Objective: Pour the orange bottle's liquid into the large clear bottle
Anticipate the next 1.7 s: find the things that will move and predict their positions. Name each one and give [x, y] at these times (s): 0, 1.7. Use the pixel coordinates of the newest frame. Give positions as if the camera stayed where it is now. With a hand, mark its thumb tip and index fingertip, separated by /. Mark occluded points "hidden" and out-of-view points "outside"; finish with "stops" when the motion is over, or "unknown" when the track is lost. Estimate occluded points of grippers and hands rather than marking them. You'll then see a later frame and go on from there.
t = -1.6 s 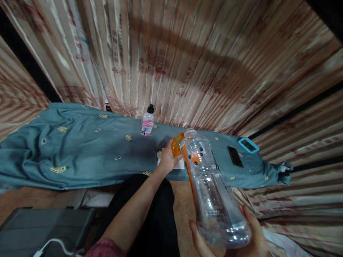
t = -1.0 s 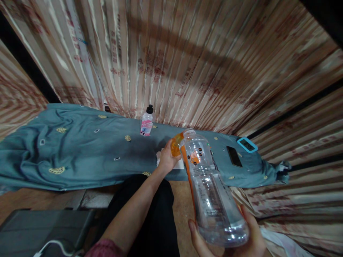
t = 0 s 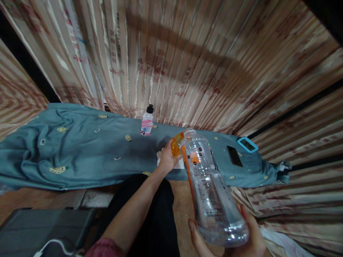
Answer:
right hand: [192, 214]/[235, 201] [193, 214]/[243, 205]

